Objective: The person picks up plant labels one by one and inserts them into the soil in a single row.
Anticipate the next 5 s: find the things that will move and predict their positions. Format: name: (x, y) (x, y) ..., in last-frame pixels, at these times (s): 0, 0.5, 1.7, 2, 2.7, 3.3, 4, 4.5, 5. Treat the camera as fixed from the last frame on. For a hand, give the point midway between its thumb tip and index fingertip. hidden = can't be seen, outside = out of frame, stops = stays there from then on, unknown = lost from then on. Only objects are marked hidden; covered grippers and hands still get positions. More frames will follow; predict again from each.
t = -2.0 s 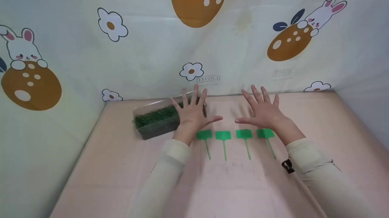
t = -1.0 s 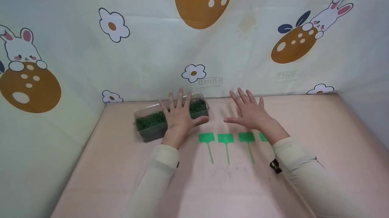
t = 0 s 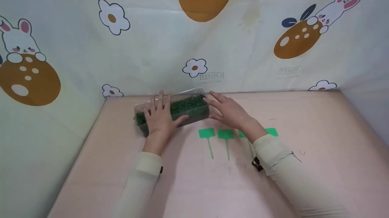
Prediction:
clear planter with artificial grass: (173, 113) (173, 113) (191, 113) (204, 112) (225, 111) stops
left hand: (176, 106) (156, 109) (158, 114) (170, 110) (191, 108) (194, 105) stops
right hand: (204, 110) (203, 111) (222, 112) (236, 114) (258, 114) stops

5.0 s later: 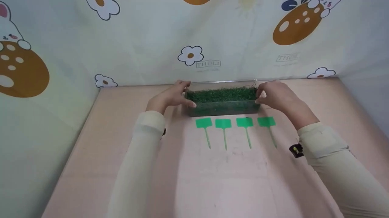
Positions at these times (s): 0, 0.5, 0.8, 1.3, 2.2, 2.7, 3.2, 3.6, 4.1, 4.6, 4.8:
right hand: (254, 102) (231, 103) (218, 113) (209, 125) (205, 133) (206, 139) (205, 141) (205, 141) (206, 138) (209, 138) (207, 134)

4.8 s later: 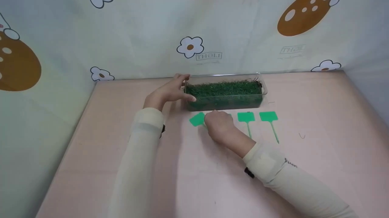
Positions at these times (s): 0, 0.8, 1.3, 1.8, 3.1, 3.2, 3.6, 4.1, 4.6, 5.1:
green T-shaped plant label: (199, 121) (195, 126) (199, 121) (200, 119) (201, 116) (200, 116) (201, 113) (201, 110) (202, 105) (203, 102)
right hand: (208, 129) (213, 134) (211, 131) (212, 128) (212, 127) (211, 127) (211, 126) (211, 124) (210, 120) (209, 116)

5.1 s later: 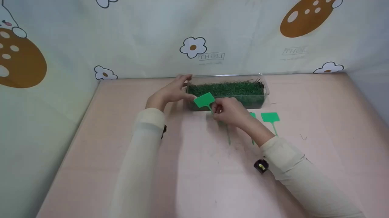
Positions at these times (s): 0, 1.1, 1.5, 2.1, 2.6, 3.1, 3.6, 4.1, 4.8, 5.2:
green T-shaped plant label: (205, 102) (206, 90) (205, 81) (205, 70) (199, 72) (196, 75) (197, 77) stops
right hand: (211, 116) (209, 104) (206, 96) (201, 84) (196, 84) (194, 87) (196, 89) (200, 92) stops

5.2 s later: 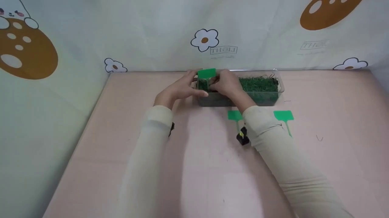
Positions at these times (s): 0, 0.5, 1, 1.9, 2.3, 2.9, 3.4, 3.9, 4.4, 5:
right hand: (209, 87) (212, 81) (223, 78) (234, 95) (235, 104) (234, 114) (234, 117) (233, 122) (236, 130) (237, 135)

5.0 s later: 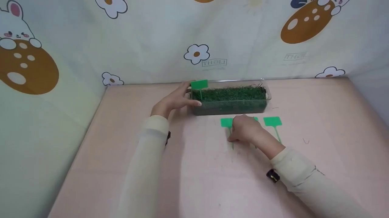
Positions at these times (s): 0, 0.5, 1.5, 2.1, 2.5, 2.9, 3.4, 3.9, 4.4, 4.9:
green T-shaped plant label: (228, 124) (225, 125) (219, 130) (220, 129) (223, 126) (224, 124) (222, 117) (220, 111) (221, 105) (220, 102)
right hand: (230, 141) (234, 139) (232, 134) (236, 137) (235, 137) (234, 136) (232, 130) (230, 124) (228, 120) (227, 117)

